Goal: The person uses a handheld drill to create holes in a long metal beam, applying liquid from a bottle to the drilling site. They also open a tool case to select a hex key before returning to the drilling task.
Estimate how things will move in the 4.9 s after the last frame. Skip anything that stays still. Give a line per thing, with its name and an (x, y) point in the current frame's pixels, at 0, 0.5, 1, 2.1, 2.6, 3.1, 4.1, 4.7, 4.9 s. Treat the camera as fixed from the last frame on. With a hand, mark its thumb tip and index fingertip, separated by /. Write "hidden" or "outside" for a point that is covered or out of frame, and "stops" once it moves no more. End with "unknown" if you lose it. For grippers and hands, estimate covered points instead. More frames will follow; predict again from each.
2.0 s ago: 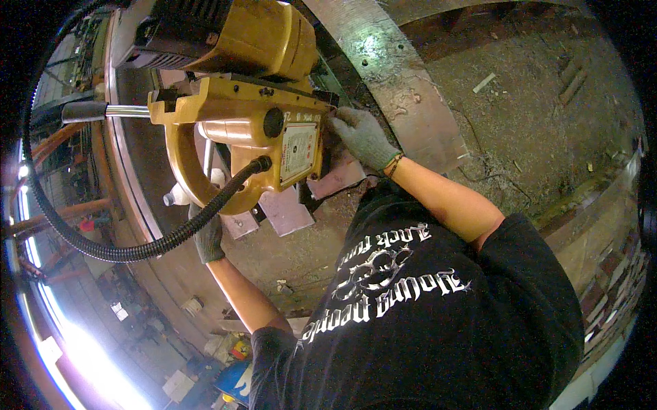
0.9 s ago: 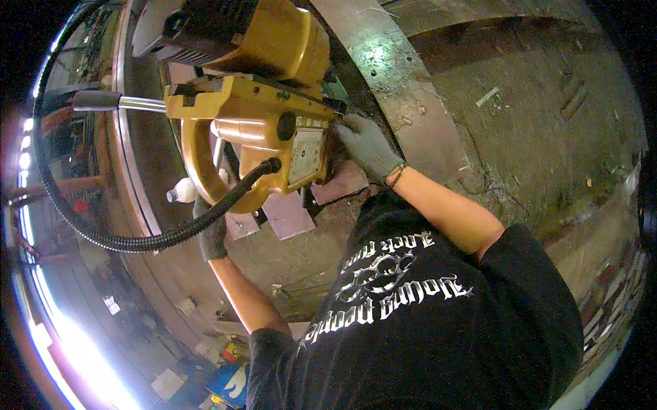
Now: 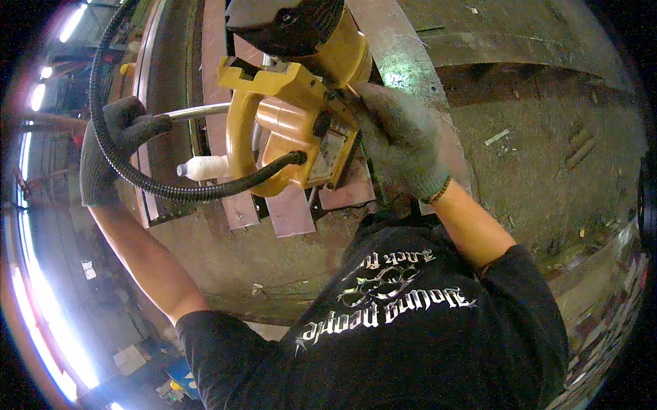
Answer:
yellow magnetic drill: (298, 105) (301, 98) (310, 94) (344, 54) (329, 67) (330, 80) (305, 85) (289, 88) (308, 68)
copper-coloured hex key: (349, 92) (331, 84) (381, 100) (135, 137) hidden hidden hidden hidden hidden
left hand: (156, 119)/(140, 124) (253, 170)/(249, 168) (215, 167)/(213, 170) (285, 111)/(281, 101) (108, 86)/(127, 47) (98, 118)/(123, 98) (126, 61)/(143, 60) (151, 84)/(169, 83) (164, 50)/(184, 47)
right hand: (361, 114)/(356, 93) (353, 105)/(342, 81) (389, 101)/(387, 85) (155, 148)/(153, 136) (252, 161)/(248, 150) (272, 166)/(273, 162) (268, 204)/(254, 198) (261, 235)/(260, 232) (261, 229)/(275, 227)

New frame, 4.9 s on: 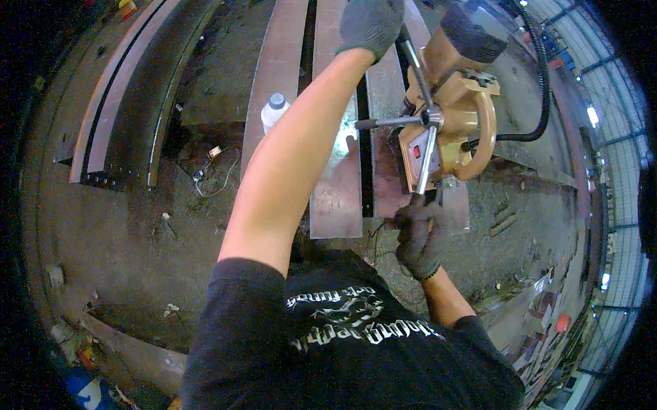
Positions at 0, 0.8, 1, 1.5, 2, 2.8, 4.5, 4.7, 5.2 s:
yellow magnetic drill: (454, 108) (467, 117) (467, 110) (451, 123) (451, 123) hidden hidden hidden hidden
left hand: outside/(384, 8) (437, 22)/(419, 3) (406, 94)/(386, 64) (218, 266)/(214, 261) (151, 284)/(156, 280) (65, 288)/(69, 285) (102, 345)/(107, 344) (105, 355)/(109, 354) (117, 409)/(120, 409)
right hand: (406, 217)/(397, 221) (446, 170)/(437, 171) (450, 172)/(437, 170) (553, 207)/(539, 185) (183, 184)/(191, 164) (55, 265)/(59, 267) (49, 283)/(49, 281) (62, 309)/(62, 307) (104, 408)/(105, 407)

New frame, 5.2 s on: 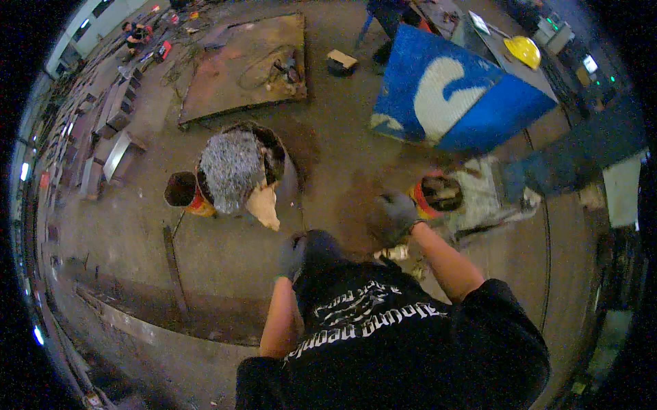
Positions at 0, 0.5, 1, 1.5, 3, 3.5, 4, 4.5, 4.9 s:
copper-coloured hex key: hidden (317, 66) hidden hidden (490, 32) (487, 37) (489, 41) (483, 39) (475, 27)
green hex key case with clear lid: (478, 23) (478, 23) (478, 23) (480, 25) (475, 27) (472, 33) (469, 39) (467, 35) (467, 29)
left hand: (305, 240)/(304, 234) (299, 94)/(302, 86) (346, 39)/(347, 40) (337, 44)/(336, 46) (465, 28)/(477, 26) (467, 23)/(475, 23) (466, 24)/(468, 25) stops
right hand: (378, 202)/(382, 194) (313, 71)/(313, 75) (428, 9)/(428, 10) (479, 31)/(492, 35) (493, 31)/(494, 34) (494, 38)/(495, 40) (495, 41)/(496, 45) (492, 39)/(493, 43) (476, 26)/(478, 31)

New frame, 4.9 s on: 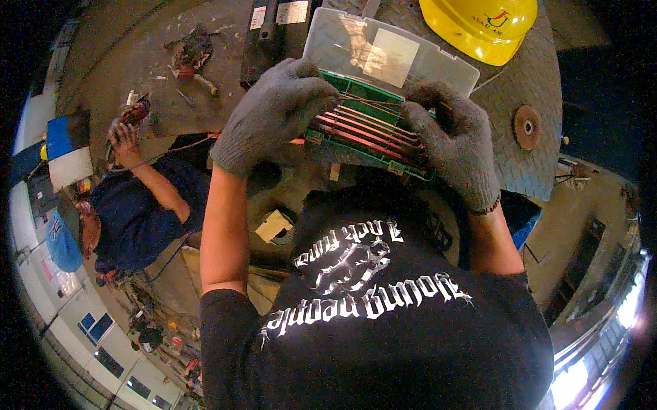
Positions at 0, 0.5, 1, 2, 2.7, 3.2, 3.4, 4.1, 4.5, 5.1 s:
copper-coloured hex key: (400, 104) (395, 114) (397, 122) (444, 152) (452, 160) (453, 162) (457, 150) (438, 201) (443, 196) (444, 192)
green hex key case with clear lid: (372, 115) (370, 129) (366, 146) (433, 193) (403, 213) (387, 234) (378, 203) (298, 277) (318, 261) (324, 265)
left hand: (319, 107)/(329, 95) (329, 112)/(336, 98) (322, 100)/(320, 87) (365, 128)/(351, 115) (341, 146)/(321, 132) (377, 200)/(386, 165) (377, 193)/(385, 156) (306, 170)/(295, 154) (308, 164)/(297, 147) (300, 173)/(299, 156)
right hand: (413, 108)/(413, 95) (413, 126)/(411, 110) (422, 141)/(420, 125) (452, 168)/(454, 155) (447, 170)/(454, 160) (440, 168)/(449, 159) (444, 154)/(452, 144) (421, 205)/(424, 192) (427, 201)/(427, 179) (429, 194)/(429, 176)

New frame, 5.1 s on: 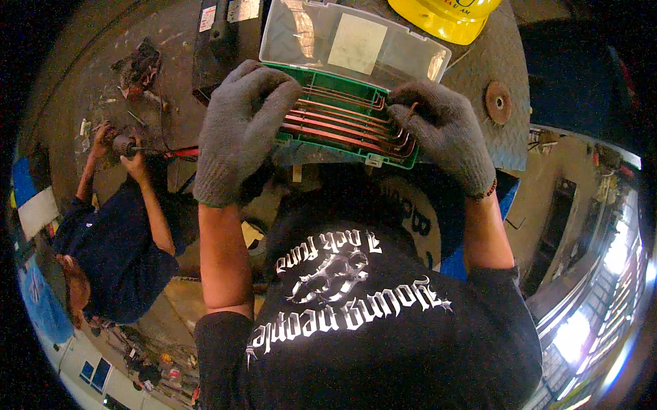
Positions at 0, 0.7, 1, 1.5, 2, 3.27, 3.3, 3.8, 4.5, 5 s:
copper-coloured hex key: (411, 110) (402, 107) (403, 109) (396, 105) (403, 98) (406, 131) (406, 132) (402, 118) (470, 135) (348, 133)
green hex key case with clear lid: (341, 105) (339, 106) (338, 106) (335, 105) (341, 107) (343, 121) (342, 122) (340, 118) stops
left hand: (294, 94)/(288, 89) (299, 91)/(289, 88) (298, 91)/(288, 88) (295, 86)/(281, 87) (301, 85)/(288, 84) (303, 100)/(287, 96) (303, 101)/(288, 97) (306, 95)/(292, 92) (373, 144)/(369, 115) (318, 144)/(309, 135)
right hand: (399, 110)/(396, 100) (393, 109)/(392, 93) (388, 109)/(387, 91) (380, 103)/(383, 95) (387, 104)/(389, 97) (393, 128)/(395, 117) (393, 130)/(395, 118) (388, 123)/(391, 108) (466, 130)/(457, 115) (384, 145)/(386, 129)

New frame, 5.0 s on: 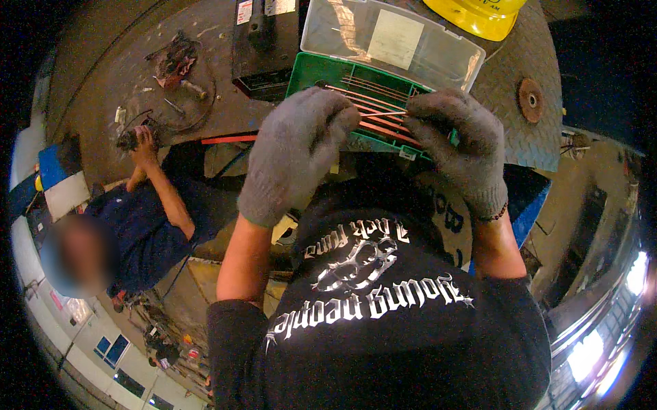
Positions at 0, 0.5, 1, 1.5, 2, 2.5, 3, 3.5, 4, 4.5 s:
copper-coloured hex key: (380, 113) (373, 108) (367, 103) (361, 99) (374, 102) stops
green hex key case with clear lid: (372, 98) (372, 98) (372, 98) (360, 94) (362, 91) (365, 101) (364, 100) (362, 102) stops
left hand: (349, 118)/(341, 111) (350, 95)/(342, 90) (303, 91)/(291, 74) (322, 103)/(317, 77) (332, 105)/(330, 80) (339, 115)/(334, 89) (350, 120)/(344, 88) (377, 143)/(377, 106) (376, 139)/(360, 95) (329, 107)/(315, 82)
right hand: (413, 121)/(416, 106) (425, 114)/(422, 94) (432, 112)/(429, 98) (417, 118)/(416, 102) (414, 121)/(410, 102) (428, 119)/(429, 102) (425, 115)/(426, 101) (424, 117)/(424, 102) (423, 120)/(421, 104) (422, 125)/(420, 106)

